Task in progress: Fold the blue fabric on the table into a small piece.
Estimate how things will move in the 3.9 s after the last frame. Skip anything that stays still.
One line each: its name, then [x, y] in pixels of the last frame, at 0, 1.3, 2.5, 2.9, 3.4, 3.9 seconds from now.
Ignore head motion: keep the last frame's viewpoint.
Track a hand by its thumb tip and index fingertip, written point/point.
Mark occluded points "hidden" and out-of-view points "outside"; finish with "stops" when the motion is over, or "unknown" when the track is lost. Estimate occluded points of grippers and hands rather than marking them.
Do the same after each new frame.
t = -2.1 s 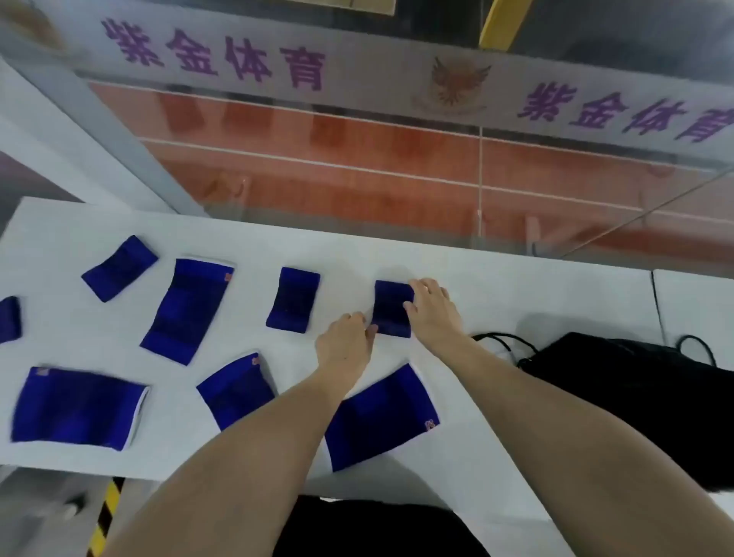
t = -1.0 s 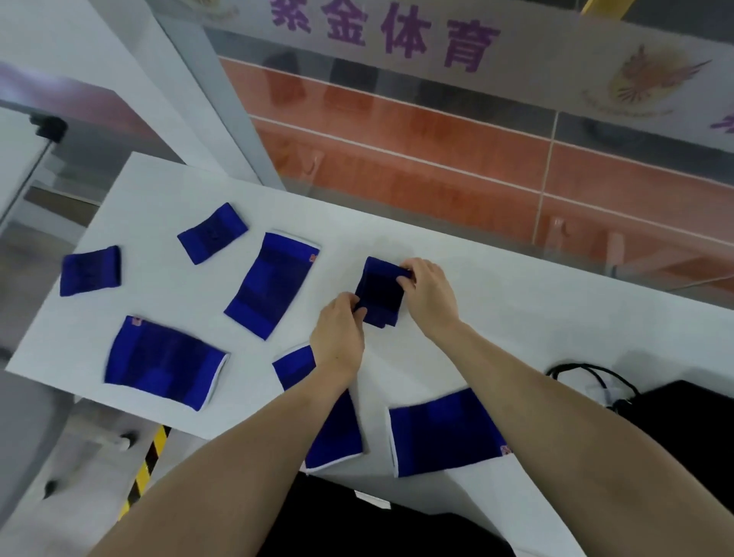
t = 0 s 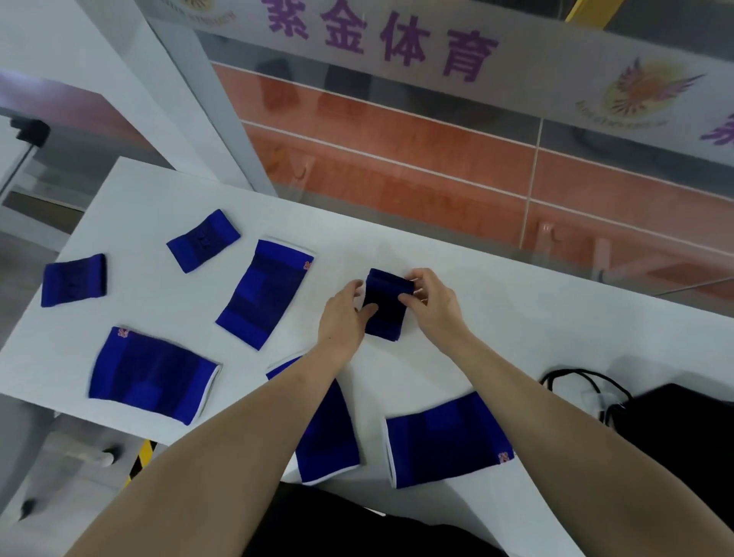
small blue fabric band: [387, 304] [405, 314] [405, 313] [393, 311] [404, 314] [404, 314]
small blue fabric band: [387, 304] [406, 314] [405, 314] [393, 312] [404, 314] [404, 314]
left hand: [373, 302]/[365, 282] [389, 313]/[381, 329] [385, 342]/[398, 307] [357, 346]/[358, 312] [192, 352]/[196, 325] [106, 324]/[113, 304]
right hand: [406, 296]/[406, 282] [423, 314]/[431, 306] [420, 322]/[420, 299] [402, 323]/[400, 308] [253, 338]/[259, 325] [177, 299]/[182, 288]

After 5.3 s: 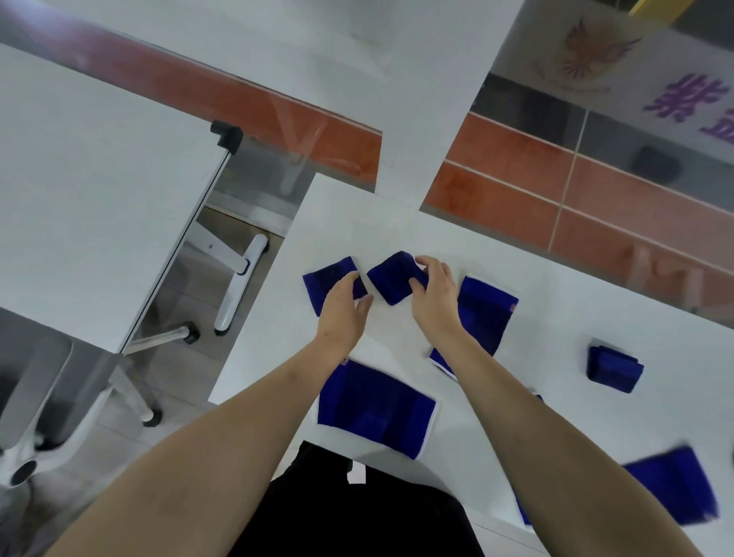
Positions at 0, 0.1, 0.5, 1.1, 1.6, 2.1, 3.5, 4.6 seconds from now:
small blue fabric band: [396, 277] [389, 277] [342, 288] [332, 285] [335, 285] [357, 298] [362, 289] [366, 292]
small blue fabric band: [330, 284] [330, 284] [330, 284] [330, 282] [334, 284] [356, 298] [361, 289] [365, 292]
left hand: [368, 294]/[361, 273] [370, 291]/[355, 270] [323, 303]/[326, 296] [303, 298]/[299, 294] [304, 294]/[301, 291] [331, 327]/[342, 302] [347, 292]/[339, 287] [344, 317]/[359, 291]
right hand: [419, 277]/[419, 259] [412, 278]/[413, 260] [364, 277]/[367, 269] [358, 275]/[360, 264] [349, 282]/[353, 261] [375, 304]/[378, 292] [383, 298]/[380, 280] [389, 302]/[384, 279]

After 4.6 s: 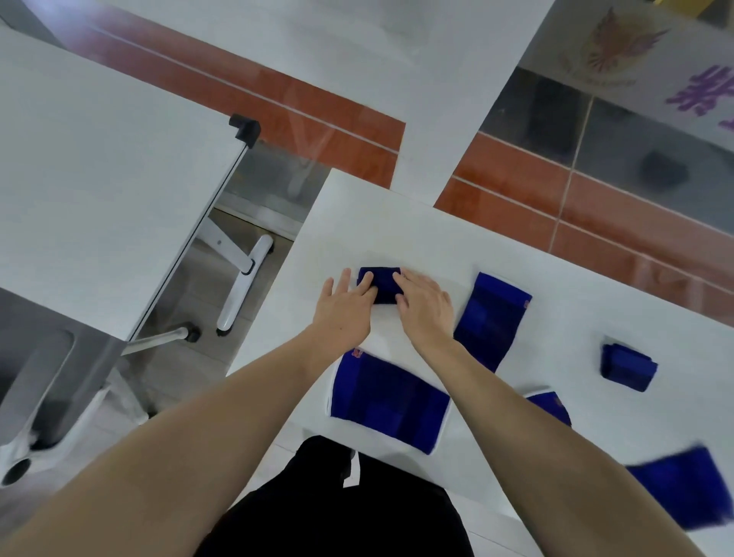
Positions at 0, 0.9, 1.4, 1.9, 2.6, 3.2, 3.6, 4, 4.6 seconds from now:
large blue sleeve with white trim: [491, 320] [491, 320] [473, 349] [459, 372] [402, 378] [381, 378] [378, 378] [377, 378] [407, 369]
large blue sleeve with white trim: [389, 401] [398, 393] [383, 371] [383, 373] [360, 351] [381, 375] [379, 379] [377, 379] [408, 371]
left hand: [360, 308]/[374, 284] [389, 398]/[384, 375] [384, 394]/[390, 346] [426, 375]/[417, 351] [384, 373]/[375, 335] [364, 381]/[348, 339] [363, 400]/[346, 348] [361, 405]/[350, 353] [376, 337]/[381, 338]
right hand: [404, 295]/[399, 273] [460, 360]/[461, 337] [473, 352]/[483, 331] [469, 366]/[463, 351] [428, 363]/[422, 347] [399, 378]/[394, 338] [401, 373]/[401, 338] [396, 346]/[407, 332] [437, 346]/[430, 341]

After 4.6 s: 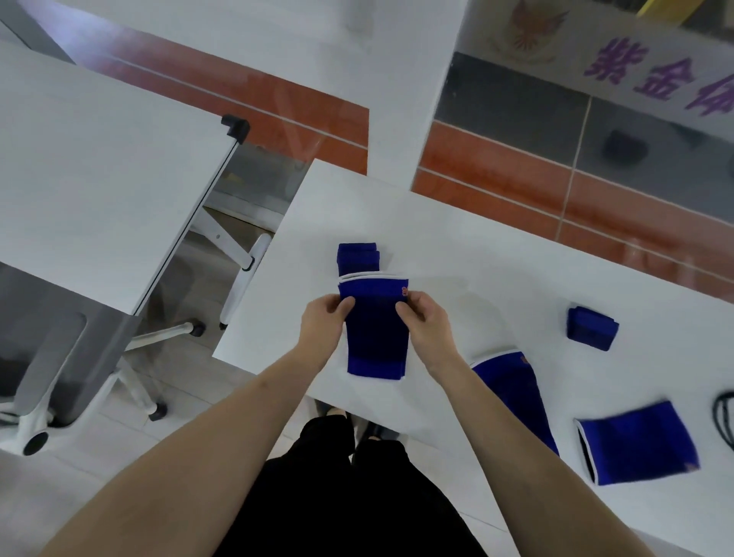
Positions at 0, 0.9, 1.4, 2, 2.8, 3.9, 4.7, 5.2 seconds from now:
large blue sleeve with white trim: [376, 326] [390, 339] stops
large blue sleeve with white trim: [376, 326] [390, 339] stops
large blue sleeve with white trim: [637, 443] [637, 443] [637, 443] [637, 443] [637, 443] [613, 432] [593, 416] [530, 400]
left hand: [348, 298]/[354, 300] [360, 347]/[363, 341] [363, 351]/[373, 321] [370, 363]/[381, 326] [470, 401]/[483, 382] [578, 430]/[565, 413] [562, 438]/[551, 434] [502, 426]/[492, 421]
right hand: [402, 303]/[396, 299] [417, 349]/[417, 353] [411, 344]/[424, 317] [405, 354]/[409, 323] [531, 419]/[532, 400] [641, 438]/[646, 415] [627, 415]/[642, 400] [556, 385]/[567, 360]

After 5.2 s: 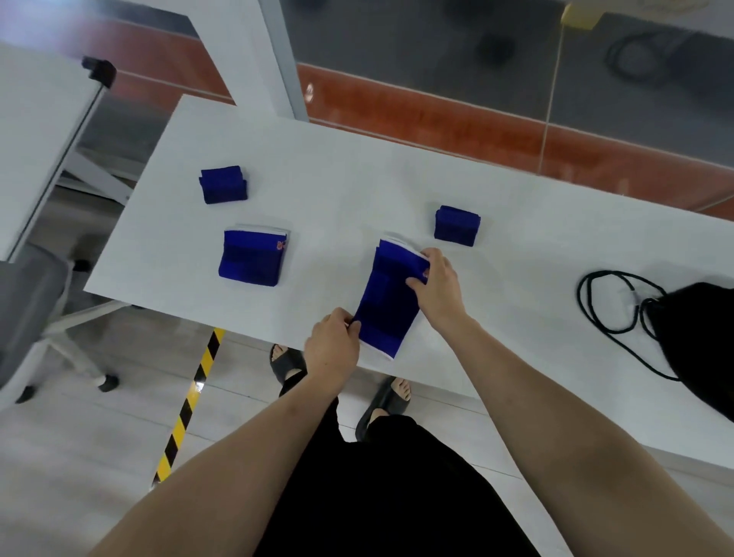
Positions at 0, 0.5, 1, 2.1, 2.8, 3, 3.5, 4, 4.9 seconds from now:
small blue fabric band: [456, 225] [456, 225] [456, 225] [456, 225] [456, 225] [456, 225] [456, 225] [456, 225] [366, 219]
small blue fabric band: [456, 225] [456, 225] [456, 225] [456, 225] [456, 225] [456, 225] [456, 225] [456, 225] [366, 219]
large blue sleeve with white trim: [387, 296] [389, 301] [394, 301] [382, 272] [386, 297] [385, 297] [389, 299] stops
large blue sleeve with white trim: [392, 297] [392, 301] [394, 301] [382, 272] [386, 297] [385, 297] [389, 299] stops
left hand: [355, 319]/[350, 318] [357, 327]/[345, 316] [380, 275]/[369, 264] [355, 290]/[367, 274] [359, 300]/[350, 281] [362, 296]/[367, 273] [381, 307]/[376, 274] [382, 268]/[385, 260] [293, 206]/[299, 199]
right hand: [413, 279]/[423, 254] [412, 278]/[435, 256] [422, 284]/[427, 271] [413, 282]/[407, 267] [409, 294]/[419, 285] [410, 296]/[415, 269] [399, 311]/[406, 278] [434, 276]/[429, 264] [370, 224]/[375, 204]

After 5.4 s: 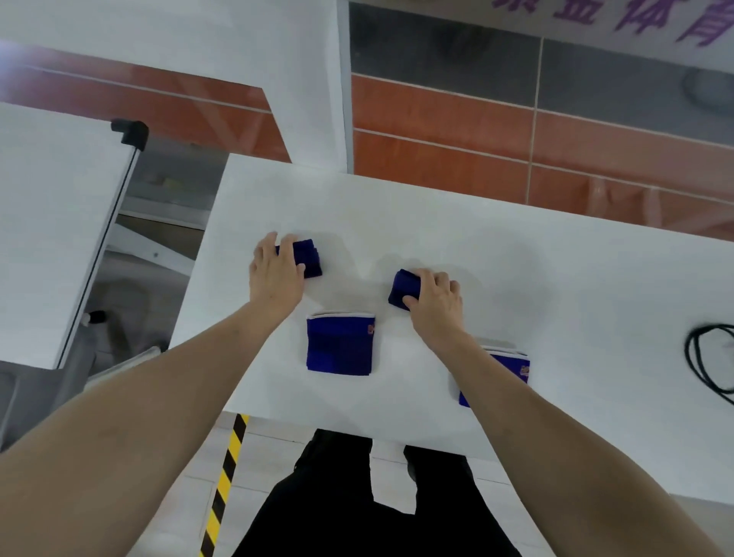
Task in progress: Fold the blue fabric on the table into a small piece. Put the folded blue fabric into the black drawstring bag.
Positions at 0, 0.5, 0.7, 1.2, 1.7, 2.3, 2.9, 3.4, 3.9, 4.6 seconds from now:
small blue fabric band: [406, 289] [401, 293] [408, 290] [654, 416] outside outside hidden hidden hidden hidden
small blue fabric band: [406, 289] [401, 293] [408, 290] [654, 416] outside outside hidden hidden hidden hidden
small blue fabric band: [302, 257] [311, 265] [329, 262] [587, 351] outside outside outside hidden hidden hidden
small blue fabric band: [302, 257] [311, 265] [329, 262] [587, 351] outside outside outside hidden hidden hidden
left hand: [299, 268]/[289, 240] [308, 276]/[294, 258] [323, 266]/[315, 248] [582, 354]/[576, 315] outside outside outside outside outside outside/[705, 458]
right hand: [409, 297]/[419, 273] [400, 302]/[415, 285] [412, 299]/[422, 281] [661, 422]/[685, 409] outside outside outside outside outside outside

